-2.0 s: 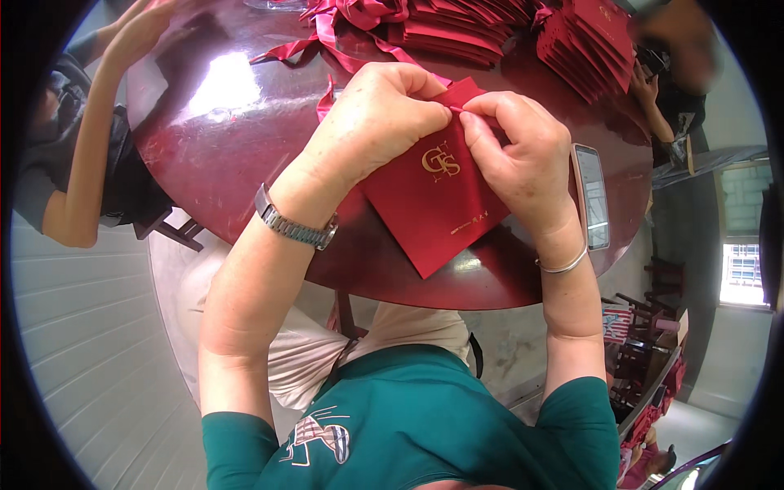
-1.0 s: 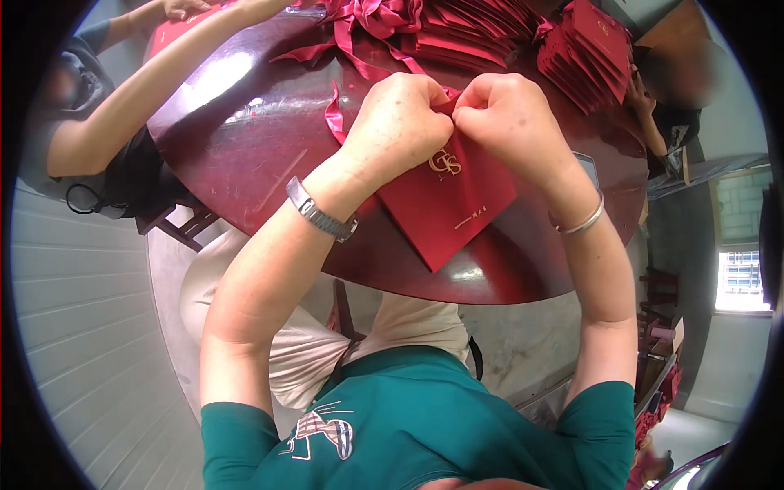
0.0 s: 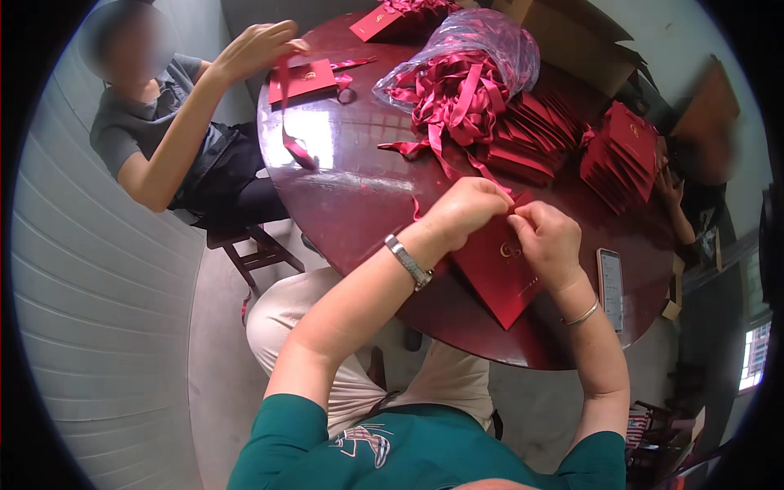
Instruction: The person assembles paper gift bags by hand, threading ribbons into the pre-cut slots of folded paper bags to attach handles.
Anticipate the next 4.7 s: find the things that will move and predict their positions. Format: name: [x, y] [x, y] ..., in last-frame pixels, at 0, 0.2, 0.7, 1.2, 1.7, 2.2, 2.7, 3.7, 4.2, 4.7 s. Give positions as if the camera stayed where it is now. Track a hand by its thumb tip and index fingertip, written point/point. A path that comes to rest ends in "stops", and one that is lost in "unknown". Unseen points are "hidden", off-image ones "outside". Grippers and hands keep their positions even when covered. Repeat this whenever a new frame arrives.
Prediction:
red paper gift bag: [502, 263] [513, 263] [504, 283] [502, 295] [499, 298] [499, 304] [509, 296] [508, 293] [499, 285] [500, 288]
red satin ribbon: [511, 203] [510, 204] [508, 207] [491, 202] [524, 214] [527, 244] [514, 233] [536, 212] [525, 195] hidden
red satin ribbon: [418, 211] [442, 201] [505, 177] [445, 242] [496, 219] [496, 226] [501, 221] [457, 233] [443, 226] hidden
left hand: [509, 207]/[511, 205] [512, 201]/[518, 197] [497, 216]/[497, 202] [468, 176]/[468, 170] [465, 220]/[462, 213] [461, 263]/[461, 252] [482, 257]/[489, 243] [319, 82]/[298, 56] [188, 96]/[194, 87] [454, 267]/[465, 253]
right hand: [519, 217]/[525, 216] [527, 212]/[528, 212] [520, 227]/[510, 208] [526, 240]/[524, 233] [522, 181]/[526, 181] [542, 194]/[533, 195] [517, 234]/[517, 231] [524, 237]/[523, 235] [512, 229]/[511, 227] [511, 231]/[507, 224]

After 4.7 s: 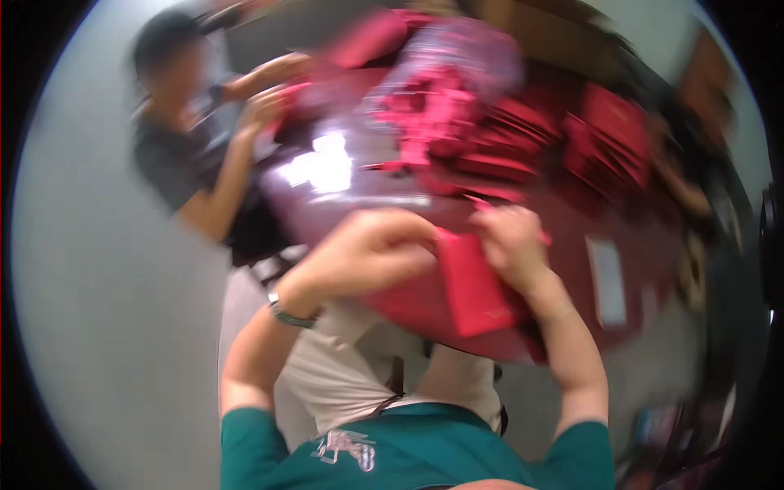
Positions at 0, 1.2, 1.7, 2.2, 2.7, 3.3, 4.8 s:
red paper gift bag: [480, 284] [495, 261] [497, 258] [492, 267] [496, 268] [501, 246] [495, 247]
red satin ribbon: hidden [509, 209] [497, 217] [500, 210] [497, 218] hidden [512, 192]
left hand: [413, 267]/[425, 253] [480, 218]/[485, 209] [487, 222]/[495, 211] [494, 202]/[493, 211] [483, 222]/[489, 215] [481, 194]/[488, 195] [459, 205]/[462, 203]
right hand: [484, 229]/[477, 223] [514, 221]/[511, 215] [506, 222]/[503, 215] [502, 224]/[501, 218] [507, 225]/[505, 219] [501, 209]/[499, 192] [516, 217]/[511, 196]

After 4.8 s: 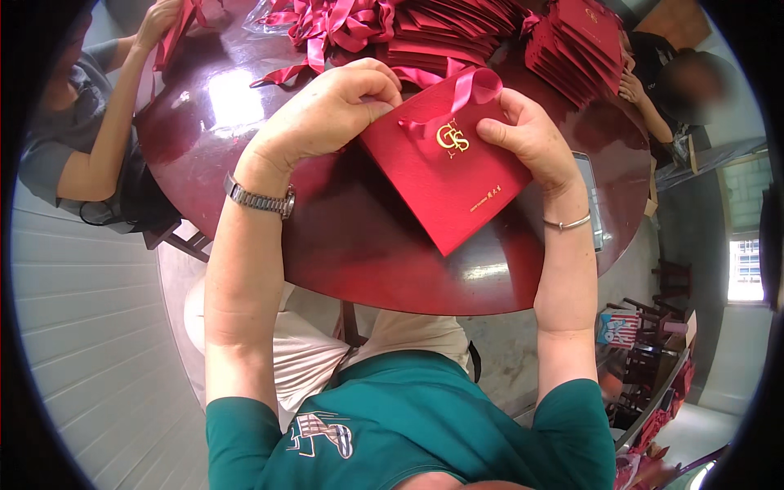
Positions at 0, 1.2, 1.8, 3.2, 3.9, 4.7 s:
red paper gift bag: [447, 165] [439, 198] [451, 204] [454, 206] [454, 221] [433, 257]
red satin ribbon: [469, 89] [428, 150] [445, 165] [470, 132] [454, 145] [453, 182]
red satin ribbon: [416, 77] hidden hidden hidden [384, 104] [351, 134]
left hand: [390, 110]/[394, 107] [399, 134]/[401, 128] [416, 136]/[421, 130] [440, 138]/[444, 119] [445, 154]/[449, 133] [441, 174]/[449, 165]
right hand: [475, 124]/[464, 95] [436, 128]/[437, 122] [445, 146]/[449, 141] [472, 145]/[468, 127] [482, 136]/[471, 127] [442, 160]/[441, 165]

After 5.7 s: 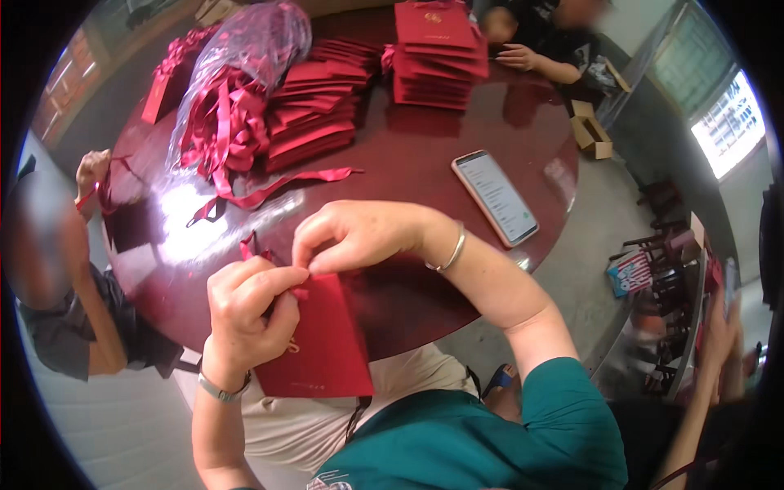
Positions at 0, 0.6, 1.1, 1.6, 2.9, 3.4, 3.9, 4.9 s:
red paper gift bag: [316, 341] [310, 324] [304, 335] [324, 315] [345, 342] [336, 324] [328, 330] [336, 345]
red satin ribbon: [299, 289] [297, 256] [281, 261] [294, 268] [320, 297] [318, 271] [307, 274] [331, 305]
red satin ribbon: [250, 246] hidden hidden hidden [293, 274] [302, 255] [257, 248] [275, 245]
left hand: [284, 292]/[299, 276] [279, 274]/[287, 261] [270, 290]/[273, 273] [282, 268]/[302, 245] [240, 260]/[227, 260] [270, 207]/[266, 198] [271, 282]/[273, 273] [288, 309]/[285, 296]
right hand: [319, 274]/[307, 275] [302, 242]/[300, 246] [299, 245]/[293, 247] [316, 221]/[309, 217] [312, 218]/[313, 211] [289, 205]/[287, 196] [289, 251]/[274, 250] [298, 301]/[282, 291]

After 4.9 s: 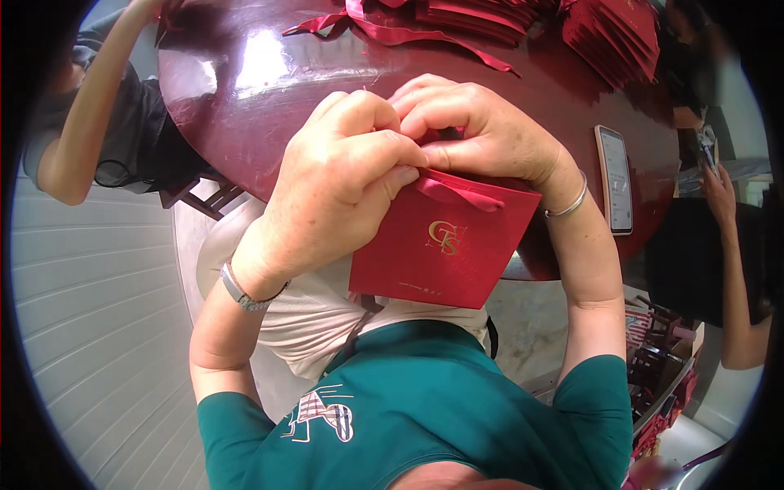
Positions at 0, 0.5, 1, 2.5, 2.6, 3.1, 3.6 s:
red paper gift bag: [439, 243] [433, 236] [436, 230] [414, 172] [422, 157] [440, 171] [443, 222]
red satin ribbon: [458, 192] [459, 177] [454, 166] [417, 99] [413, 78] [435, 86] [441, 160]
red satin ribbon: [404, 93] [419, 96] [418, 96] [358, 71] [355, 57] [366, 58] [391, 108]
left hand: [398, 171]/[411, 153] [402, 167]/[428, 151] [407, 159]/[413, 156] [353, 120]/[359, 101] [361, 104]/[375, 95] [386, 91]/[398, 69] [400, 158]/[408, 126]
right hand: [414, 168]/[397, 147] [420, 138]/[423, 127] [425, 135]/[425, 125] [488, 105]/[484, 94] [491, 84]/[488, 75] [499, 65]/[477, 52] [499, 83]/[491, 95]

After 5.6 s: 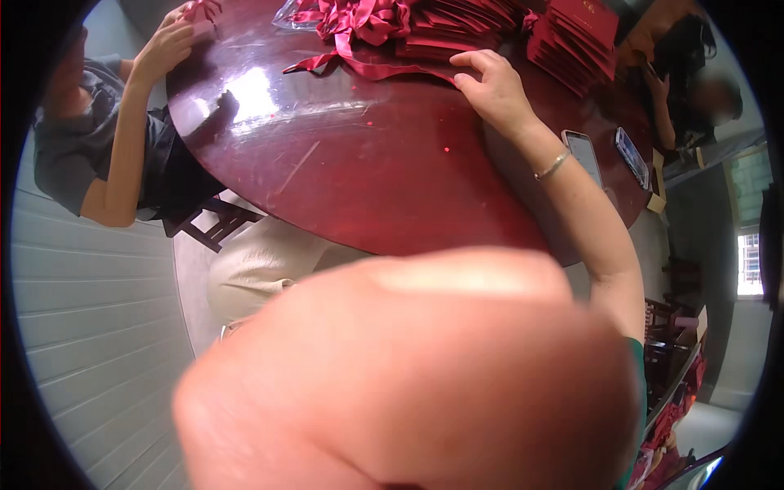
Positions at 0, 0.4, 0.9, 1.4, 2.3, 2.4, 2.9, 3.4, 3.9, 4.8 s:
red paper gift bag: hidden hidden hidden hidden [449, 46] [454, 49] [434, 116] [435, 131] [384, 177] [398, 166]
red paper gift bag: hidden hidden hidden hidden hidden hidden hidden hidden [459, 71] [473, 81]
red satin ribbon: [394, 70] [394, 70] [394, 70] [394, 70] [394, 70] [394, 70] [394, 70] [394, 70] [394, 70] [539, 124]
left hand: [174, 14]/[187, 19] [185, 55]/[202, 56] [212, 149]/[245, 141] [497, 477]/outside [391, 173]/[405, 144] [398, 147]/[410, 132] [388, 91]/[399, 78] [285, 132]/[293, 103] [340, 168]/[326, 129] [356, 158]/[332, 115]
right hand: [457, 74]/[454, 60] [456, 47]/[466, 44] [455, 53]/[459, 55] [463, 49]/[463, 51] [455, 57]/[460, 55] [465, 67]/[467, 64] [477, 138]/[477, 125] [500, 99]/[471, 68] [477, 97]/[470, 78] [562, 66]/[544, 61]

